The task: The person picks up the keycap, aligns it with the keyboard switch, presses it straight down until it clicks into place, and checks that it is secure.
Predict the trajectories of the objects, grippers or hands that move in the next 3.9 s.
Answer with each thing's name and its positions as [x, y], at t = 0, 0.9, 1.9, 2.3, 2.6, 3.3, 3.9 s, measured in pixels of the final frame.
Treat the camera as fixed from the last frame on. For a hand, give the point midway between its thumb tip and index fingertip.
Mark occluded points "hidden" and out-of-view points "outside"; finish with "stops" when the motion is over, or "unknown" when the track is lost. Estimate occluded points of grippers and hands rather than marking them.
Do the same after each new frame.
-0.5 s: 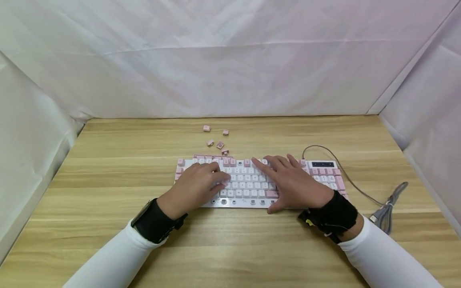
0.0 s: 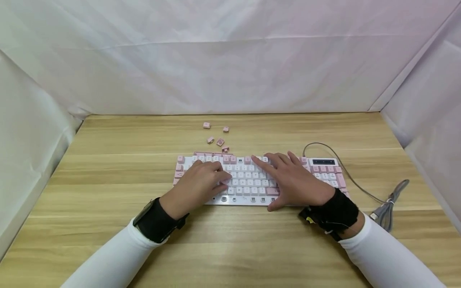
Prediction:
pink keycap: [226, 182] [264, 197] [264, 199] hidden hidden hidden hidden
left hand: [228, 185] [267, 197] stops

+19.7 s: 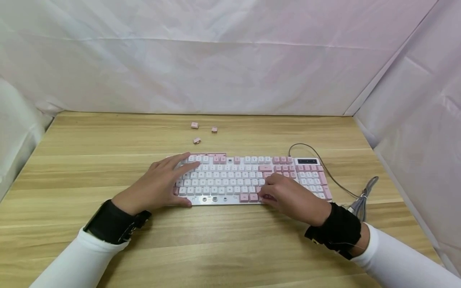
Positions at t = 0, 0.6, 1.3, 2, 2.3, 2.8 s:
right hand: [261, 201] [261, 202] [261, 202] [255, 185] stops

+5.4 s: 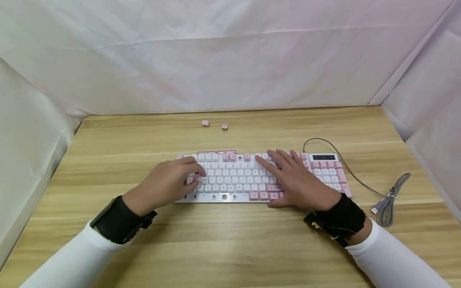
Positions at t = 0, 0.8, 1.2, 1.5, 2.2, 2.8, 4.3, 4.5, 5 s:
pink keycap: [197, 177] [183, 194] stops
left hand: [200, 182] [185, 198] [184, 199] [185, 198] [185, 199] [186, 200] [186, 196] [190, 177] [205, 128]

